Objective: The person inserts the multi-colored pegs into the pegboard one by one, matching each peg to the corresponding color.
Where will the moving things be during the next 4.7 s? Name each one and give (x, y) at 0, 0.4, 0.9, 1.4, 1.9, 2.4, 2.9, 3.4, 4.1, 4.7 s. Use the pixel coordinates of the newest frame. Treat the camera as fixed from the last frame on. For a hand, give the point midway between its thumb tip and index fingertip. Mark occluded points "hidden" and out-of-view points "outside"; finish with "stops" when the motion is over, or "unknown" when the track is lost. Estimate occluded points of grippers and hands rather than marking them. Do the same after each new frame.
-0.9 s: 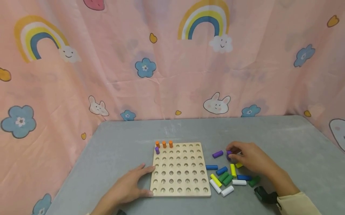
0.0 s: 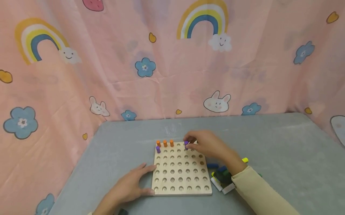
purple peg: (186, 145) (169, 146) (165, 148) stops
right hand: (190, 145) (173, 145) (168, 147) (168, 149) (177, 147) (208, 147) (220, 155) (220, 155) (222, 158) (223, 156)

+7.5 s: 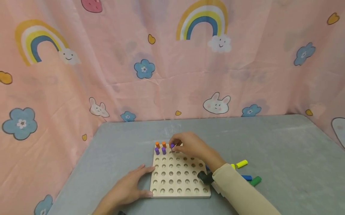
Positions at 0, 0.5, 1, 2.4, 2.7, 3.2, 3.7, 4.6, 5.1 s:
yellow peg: hidden hidden hidden (240, 164) (240, 164) (240, 164) (241, 163) (238, 157) (208, 147)
right hand: (176, 148) (174, 148) (173, 150) (226, 159) (236, 158) (241, 163) (241, 164) (238, 157) (211, 148)

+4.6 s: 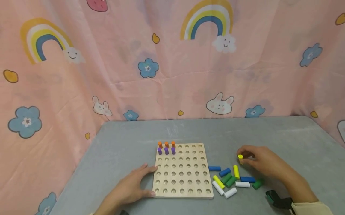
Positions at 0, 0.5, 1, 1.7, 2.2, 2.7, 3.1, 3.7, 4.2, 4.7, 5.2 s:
yellow peg: (241, 159) (211, 148) (178, 150) (159, 155) stops
right hand: (241, 159) (214, 149) (182, 150) (163, 154) (163, 155) (176, 156) (206, 161) (232, 161) (238, 172) (241, 168) (238, 171)

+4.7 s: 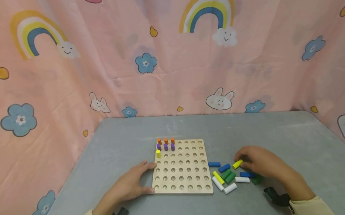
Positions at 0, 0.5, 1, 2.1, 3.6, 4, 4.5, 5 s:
yellow peg: (238, 164) (237, 164) (233, 157) (220, 153) (166, 152) stops
right hand: (241, 164) (237, 167) (234, 159) (222, 152) (171, 152) (169, 152) (170, 153) (195, 162)

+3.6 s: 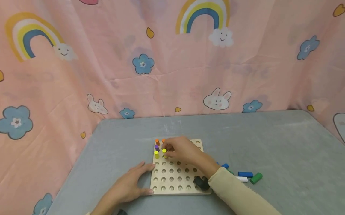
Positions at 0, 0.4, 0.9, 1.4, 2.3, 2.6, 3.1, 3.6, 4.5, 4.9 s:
yellow peg: (217, 178) (217, 178) (217, 178) (217, 178) (217, 178) (216, 176) (216, 175) (216, 173) (213, 169) (212, 168)
right hand: (169, 152) (167, 153) (168, 154) (193, 162) (218, 178) (218, 177) (219, 175) (216, 174) (215, 170) (214, 167)

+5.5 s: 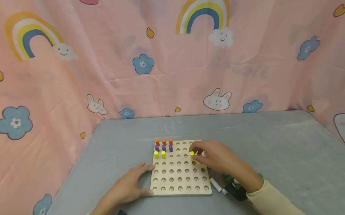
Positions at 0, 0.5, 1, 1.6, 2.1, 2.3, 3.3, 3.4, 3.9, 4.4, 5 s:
yellow peg: (192, 157) (176, 152) (171, 153) stops
blue peg: hidden (247, 175) (247, 175) (247, 175) (247, 175) (247, 175) (247, 175) (247, 175) (243, 173) (240, 167) (239, 162)
right hand: (196, 155) (180, 152) (175, 153) (175, 154) (185, 155) (193, 154) (238, 170) (242, 171) (245, 174) (241, 168) (240, 163)

